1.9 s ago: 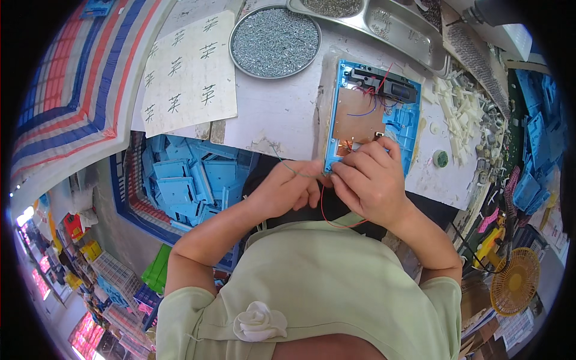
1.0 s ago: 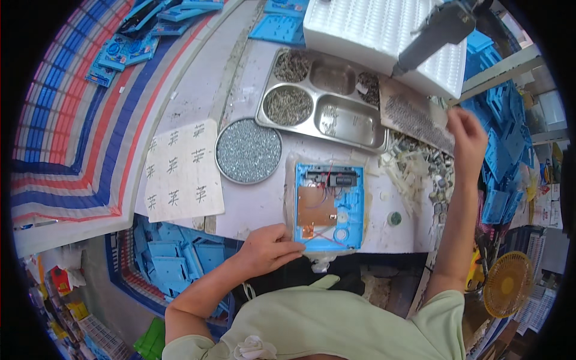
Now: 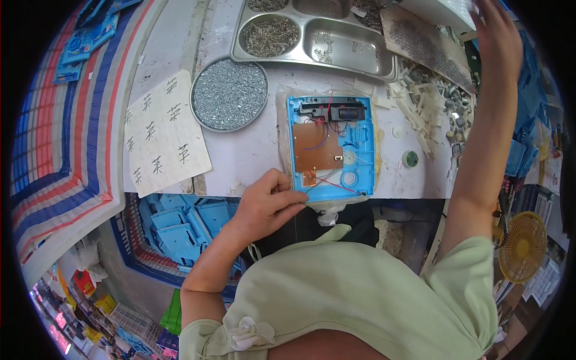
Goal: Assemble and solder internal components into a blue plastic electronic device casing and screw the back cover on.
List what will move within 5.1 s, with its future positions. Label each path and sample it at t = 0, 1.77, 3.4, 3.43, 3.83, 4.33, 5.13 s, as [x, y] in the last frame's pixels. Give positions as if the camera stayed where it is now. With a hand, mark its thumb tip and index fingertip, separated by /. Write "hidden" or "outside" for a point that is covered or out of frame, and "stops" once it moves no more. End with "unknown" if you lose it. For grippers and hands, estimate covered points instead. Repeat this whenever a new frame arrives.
white plastic slider piece: hidden hidden [382, 195] [382, 196] [382, 196] [419, 192] [371, 160]
left hand: [299, 209]/[303, 197] [275, 104]/[274, 95] [352, 183]/[353, 189] [352, 182]/[353, 188] [353, 183]/[356, 190] [360, 169]/[359, 161] [327, 148]/[325, 144]

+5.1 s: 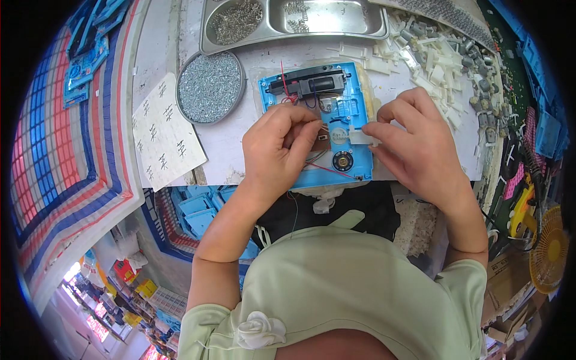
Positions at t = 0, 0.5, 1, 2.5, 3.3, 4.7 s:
white plastic slider piece: [362, 137] [348, 137] stops
small silver motor: hidden hidden hidden [471, 149] [430, 132] [366, 165]
left hand: [316, 126]/[311, 121] [323, 125]/[315, 120] [308, 127]/[303, 124] [403, 12]/[394, 4] [360, 162]/[371, 152] [345, 171]/[347, 158]
right hand: [380, 148]/[375, 131] [366, 146]/[359, 129] [434, 118]/[435, 100] [475, 167]/[474, 151] [434, 141]/[428, 118] [365, 175]/[363, 148]

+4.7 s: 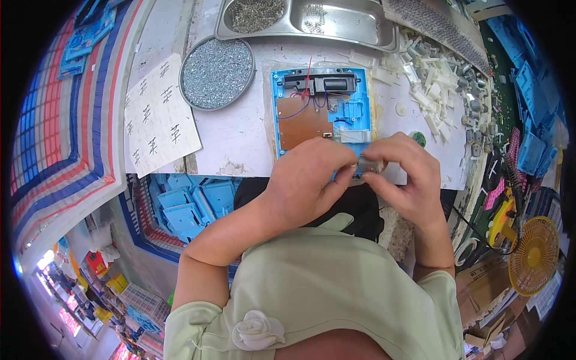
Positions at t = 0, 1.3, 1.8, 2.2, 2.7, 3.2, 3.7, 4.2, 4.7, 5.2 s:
small silver motor: [368, 165] [358, 113] [356, 110] hidden hidden hidden [355, 112] stops
black soldering iron: [514, 184] [514, 184] [514, 184] [514, 184] [514, 184] [514, 184] [514, 184] [517, 223] [432, 176] [420, 161]
left hand: [346, 169]/[353, 156] [316, 108]/[317, 82] [287, 119]/[284, 105] [306, 130]/[306, 118] [305, 134]/[309, 120] [340, 118]/[345, 104] [338, 117]/[344, 111] [342, 115]/[345, 107] [339, 119]/[342, 112] [342, 114]/[343, 106]
right hand: [365, 175]/[368, 148] [362, 122]/[366, 104] [366, 115]/[370, 98] [336, 111]/[337, 101] [348, 108]/[350, 102] [349, 117]/[357, 110] [493, 191]/[496, 192] [517, 242]/[518, 228] [421, 182]/[432, 162] [399, 160]/[411, 144]

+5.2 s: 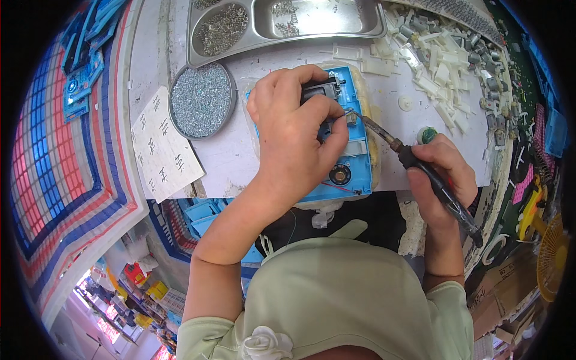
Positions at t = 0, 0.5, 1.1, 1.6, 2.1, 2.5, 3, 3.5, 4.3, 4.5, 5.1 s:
black soldering iron: [426, 172] [419, 173] [425, 180] [433, 178] [430, 184] [426, 184] [422, 184] [427, 185] [434, 183] [437, 184] [420, 183]
left hand: [334, 122]/[332, 114] [335, 122]/[334, 114] [334, 122]/[334, 113] [331, 120]/[331, 112] [337, 131]/[336, 123] [337, 131]/[335, 123] [336, 134]/[335, 123] [337, 132]/[334, 124] [337, 132]/[334, 124] [337, 133]/[336, 120] [272, 136]/[274, 121]
right hand: [404, 168]/[416, 149] [399, 170]/[411, 151] [403, 174]/[416, 154] [408, 173]/[422, 152] [403, 178]/[417, 159] [399, 181]/[412, 162] [396, 180]/[410, 161] [400, 181]/[414, 161] [406, 179]/[420, 160] [408, 180]/[422, 160] [410, 173]/[424, 151]

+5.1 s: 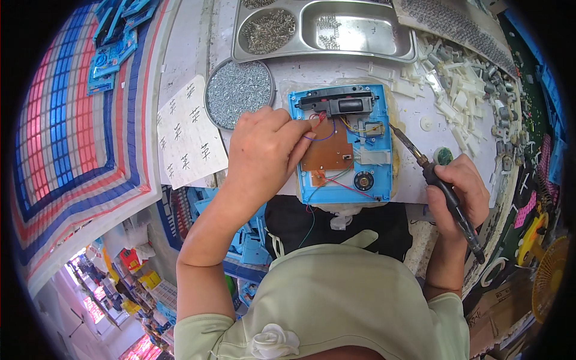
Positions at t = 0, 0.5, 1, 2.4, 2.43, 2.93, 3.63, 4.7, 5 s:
black soldering iron: [440, 185] [445, 153] [370, 113] [366, 119] [364, 119] [376, 124] [411, 176] stops
thin red wire: [320, 119] hidden hidden hidden hidden [349, 126] [344, 117] [342, 119] [340, 121]
left hand: [304, 138]/[309, 124] [351, 139]/[347, 132] [345, 127]/[346, 121] [342, 131]/[341, 123] [341, 130]/[340, 122] [342, 133]/[338, 127] [338, 124]/[331, 122] stops
right hand: [426, 185]/[441, 166] [424, 164]/[445, 127] [348, 127]/[348, 75] [349, 125]/[343, 84] [348, 125]/[340, 86] [358, 127]/[358, 99] [395, 178]/[412, 158] [393, 178]/[399, 167] [396, 177]/[408, 162]

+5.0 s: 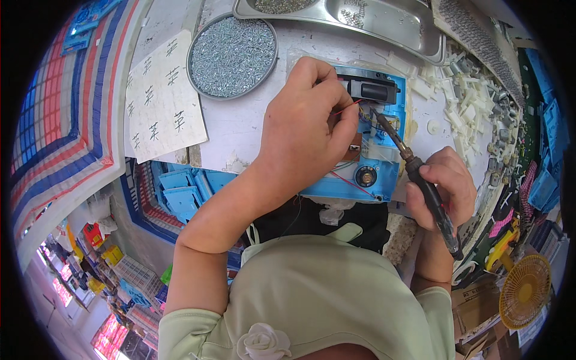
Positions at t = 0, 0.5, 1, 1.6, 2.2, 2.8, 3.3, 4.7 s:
black soldering iron: [422, 181] [421, 173] [421, 169] [422, 170] [428, 182] [472, 164] [407, 135] [437, 203]
thin red wire: [351, 106] [350, 107] [350, 105] [350, 105] [348, 104] [342, 98] stops
left hand: [350, 109]/[343, 105] [347, 109]/[341, 106] [346, 106]/[339, 104] [344, 106]/[338, 103] [345, 107]/[339, 103] [370, 146]/[374, 137] [368, 142]/[362, 138] [352, 160]/[362, 154]
right hand: [403, 179]/[422, 167] [404, 170]/[419, 153] [403, 166]/[418, 149] [405, 168]/[420, 150] [414, 180]/[431, 164] [446, 179]/[475, 155] [387, 145]/[407, 110] [428, 209]/[430, 190]

